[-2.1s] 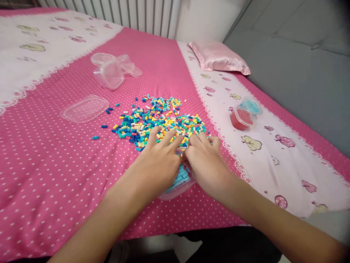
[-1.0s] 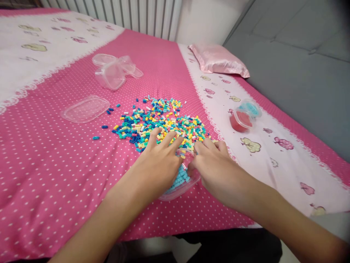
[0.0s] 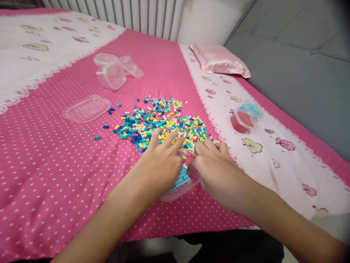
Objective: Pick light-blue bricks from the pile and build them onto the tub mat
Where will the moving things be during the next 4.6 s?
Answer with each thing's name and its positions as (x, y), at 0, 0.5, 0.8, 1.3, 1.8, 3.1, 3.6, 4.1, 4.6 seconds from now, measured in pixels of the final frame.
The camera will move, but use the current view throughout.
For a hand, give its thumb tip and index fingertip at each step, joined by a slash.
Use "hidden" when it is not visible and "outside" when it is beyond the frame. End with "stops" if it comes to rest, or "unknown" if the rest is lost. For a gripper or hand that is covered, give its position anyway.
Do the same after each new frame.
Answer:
clear plastic tub with light-blue brick mat: (179, 181) (181, 179) (182, 178) (181, 178) (181, 178) (179, 177) (172, 176) stops
left hand: (181, 162)/(180, 163) (181, 162)/(182, 161) (180, 162)/(181, 162) (179, 161)/(179, 165) (179, 163)/(178, 165) (173, 170)/(178, 174) (184, 198)/(181, 191) (174, 191)/(172, 200) (170, 192)/(171, 201)
right hand: (204, 176)/(194, 175) (208, 160)/(194, 160) (216, 155)/(198, 153) (213, 154)/(198, 156) (211, 155)/(196, 157) (205, 157)/(196, 164) (189, 165)/(186, 169) (185, 169)/(185, 170) (190, 166)/(185, 172)

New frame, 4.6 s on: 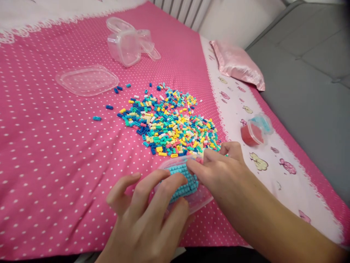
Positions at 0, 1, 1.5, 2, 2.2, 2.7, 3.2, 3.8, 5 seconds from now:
clear plastic tub with light-blue brick mat: (184, 184) (183, 185) (183, 183) (189, 182) (184, 179) (184, 183) (186, 192) (186, 197) (185, 194)
light-blue brick: hidden hidden hidden hidden hidden hidden (221, 181) (191, 175) hidden
left hand: (180, 203)/(179, 214) (181, 204)/(181, 213) (184, 205)/(181, 209) (185, 197)/(197, 170) (177, 189)/(185, 156) (174, 195)/(185, 164) (175, 207)/(190, 172) (176, 206)/(192, 177) (176, 205)/(190, 181)
right hand: (201, 173)/(193, 178) (195, 175)/(189, 175) (207, 173)/(203, 176) (238, 170)/(237, 161) (231, 166)/(230, 153) (213, 164)/(209, 160) (224, 178)/(218, 179) (198, 173)/(197, 180) (200, 170)/(201, 178)

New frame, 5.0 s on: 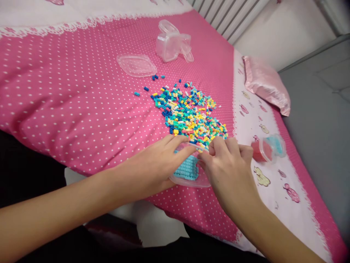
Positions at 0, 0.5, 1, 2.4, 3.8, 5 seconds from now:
left hand: (179, 174)/(195, 157) (180, 173)/(195, 157) (178, 174)/(194, 157) (176, 173)/(186, 162) (188, 187)/(190, 187) (186, 184)/(192, 186)
right hand: (205, 155)/(204, 162) (205, 155)/(206, 161) (203, 158)/(204, 163) (205, 168)/(197, 180) (200, 165)/(202, 174) (199, 166)/(200, 172)

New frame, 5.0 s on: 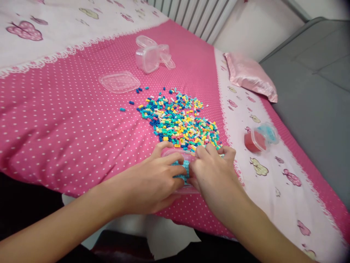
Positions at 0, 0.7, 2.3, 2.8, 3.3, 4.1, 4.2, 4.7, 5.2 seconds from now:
light-blue brick: hidden hidden hidden hidden (225, 148) (202, 165) (196, 166) hidden hidden
right hand: (194, 169)/(195, 175) (195, 171)/(195, 176) (219, 143)/(219, 140) (222, 147)/(221, 144) (227, 149)/(226, 149) (208, 166)/(201, 164) (205, 165)/(199, 167) (204, 161)/(197, 162) (203, 160)/(196, 163)

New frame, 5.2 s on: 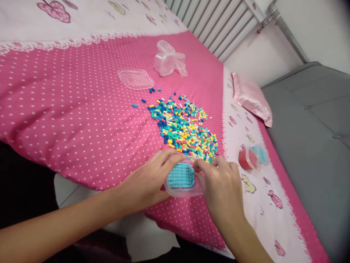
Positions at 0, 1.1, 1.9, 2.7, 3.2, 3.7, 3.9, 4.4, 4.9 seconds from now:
left hand: (175, 187)/(189, 161) (176, 186)/(190, 163) (178, 186)/(190, 164) (173, 184)/(186, 159) (173, 185)/(186, 159) (168, 182)/(179, 155) (165, 180)/(179, 152) (161, 178)/(180, 154) (162, 181)/(182, 155)
right hand: (202, 167)/(195, 169) (197, 168)/(191, 170) (202, 168)/(196, 174) (212, 183)/(195, 184) (213, 173)/(194, 166) (226, 161)/(220, 152) (218, 161)/(218, 150) (199, 127)/(204, 120) (192, 127)/(196, 120)

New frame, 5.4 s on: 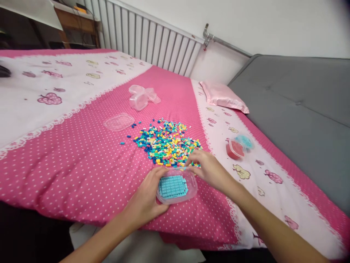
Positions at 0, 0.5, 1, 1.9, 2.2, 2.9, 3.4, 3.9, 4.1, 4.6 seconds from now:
light-blue brick: (184, 167) (184, 172) (184, 177) hidden hidden (187, 177) (185, 178) hidden hidden hidden
right hand: (186, 165)/(185, 166) (187, 174)/(185, 177) (186, 177)/(185, 177) (186, 174)/(185, 178) (188, 173)/(186, 178) (192, 177)/(189, 179) (188, 174)/(187, 179) stops

